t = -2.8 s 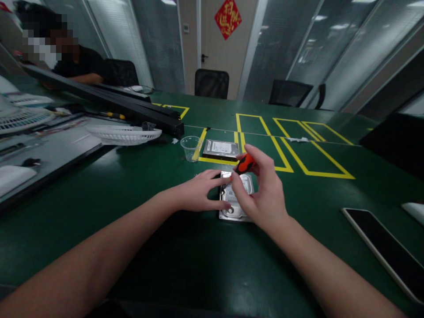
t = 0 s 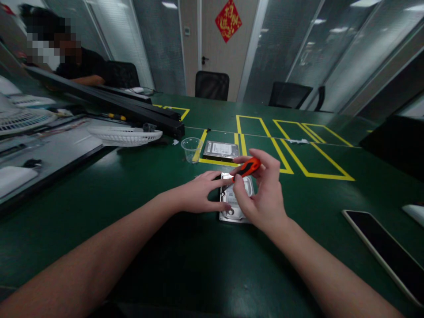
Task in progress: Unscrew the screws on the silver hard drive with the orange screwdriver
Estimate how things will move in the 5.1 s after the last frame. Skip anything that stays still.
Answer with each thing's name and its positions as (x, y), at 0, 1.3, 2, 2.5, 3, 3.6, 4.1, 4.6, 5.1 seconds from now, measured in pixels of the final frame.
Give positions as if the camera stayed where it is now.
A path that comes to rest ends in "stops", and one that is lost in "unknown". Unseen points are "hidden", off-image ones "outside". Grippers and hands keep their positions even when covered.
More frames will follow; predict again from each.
orange and black screwdriver: (246, 169) (241, 164) (239, 164) (242, 165) stops

